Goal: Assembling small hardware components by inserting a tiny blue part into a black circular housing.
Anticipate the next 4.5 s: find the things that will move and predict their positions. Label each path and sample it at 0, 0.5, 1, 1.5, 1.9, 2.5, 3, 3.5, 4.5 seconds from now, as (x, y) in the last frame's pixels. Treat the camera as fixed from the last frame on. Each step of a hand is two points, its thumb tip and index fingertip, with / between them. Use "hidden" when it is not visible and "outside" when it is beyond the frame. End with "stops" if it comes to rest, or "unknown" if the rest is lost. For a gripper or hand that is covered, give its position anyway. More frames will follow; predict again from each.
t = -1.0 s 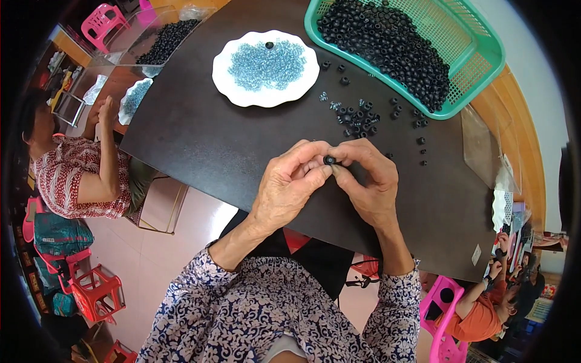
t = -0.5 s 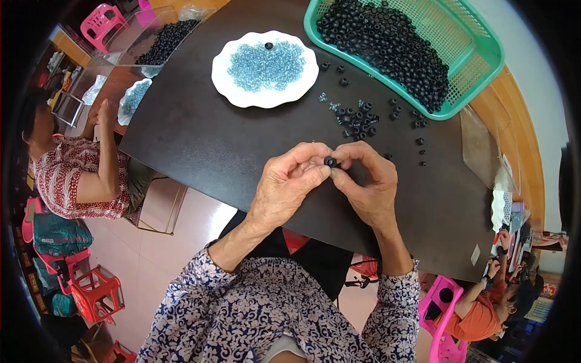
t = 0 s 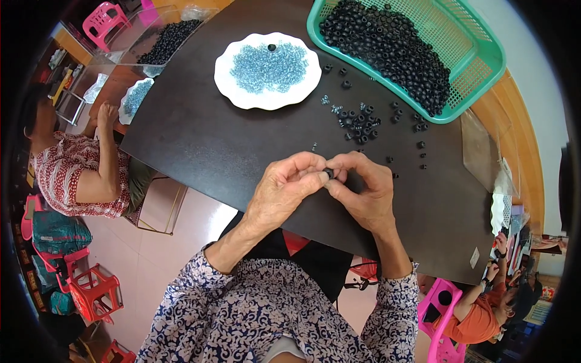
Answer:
black circular housing: (328, 172) (297, 169) (304, 167) (315, 164) (318, 163) (323, 169) (320, 170) (318, 168) (324, 164)
tiny blue part: (314, 147) (314, 147) (320, 153) (327, 161) hidden hidden hidden hidden hidden
small black plug: (389, 160) (389, 160) (389, 160) (389, 160) (389, 160) (389, 160) (389, 160) (384, 155) (334, 164)
left hand: (322, 175)/(330, 170) (291, 171)/(301, 168) (300, 168)/(307, 166) (309, 163)/(319, 163) (314, 164)/(321, 162) (315, 167)/(326, 165) (314, 169)/(323, 168) (314, 167)/(321, 168) (319, 163)/(327, 161)
right hand: (331, 183)/(329, 165) (330, 146)/(322, 134) (330, 154)/(327, 148) (337, 165)/(335, 155) (329, 172)/(330, 162) (338, 167)/(338, 161) (400, 155)/(397, 153) (387, 158)/(391, 151) (339, 174)/(340, 161)

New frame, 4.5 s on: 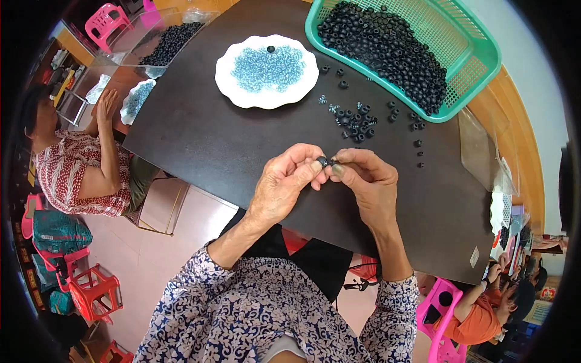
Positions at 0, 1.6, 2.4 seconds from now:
black circular housing: (322, 162) (326, 181) (329, 180)
left hand: (317, 161)/(326, 159) (322, 177)/(334, 182) (324, 174)/(339, 181)
right hand: (338, 171)/(338, 159) (327, 197)/(325, 168) (329, 183)/(329, 173)

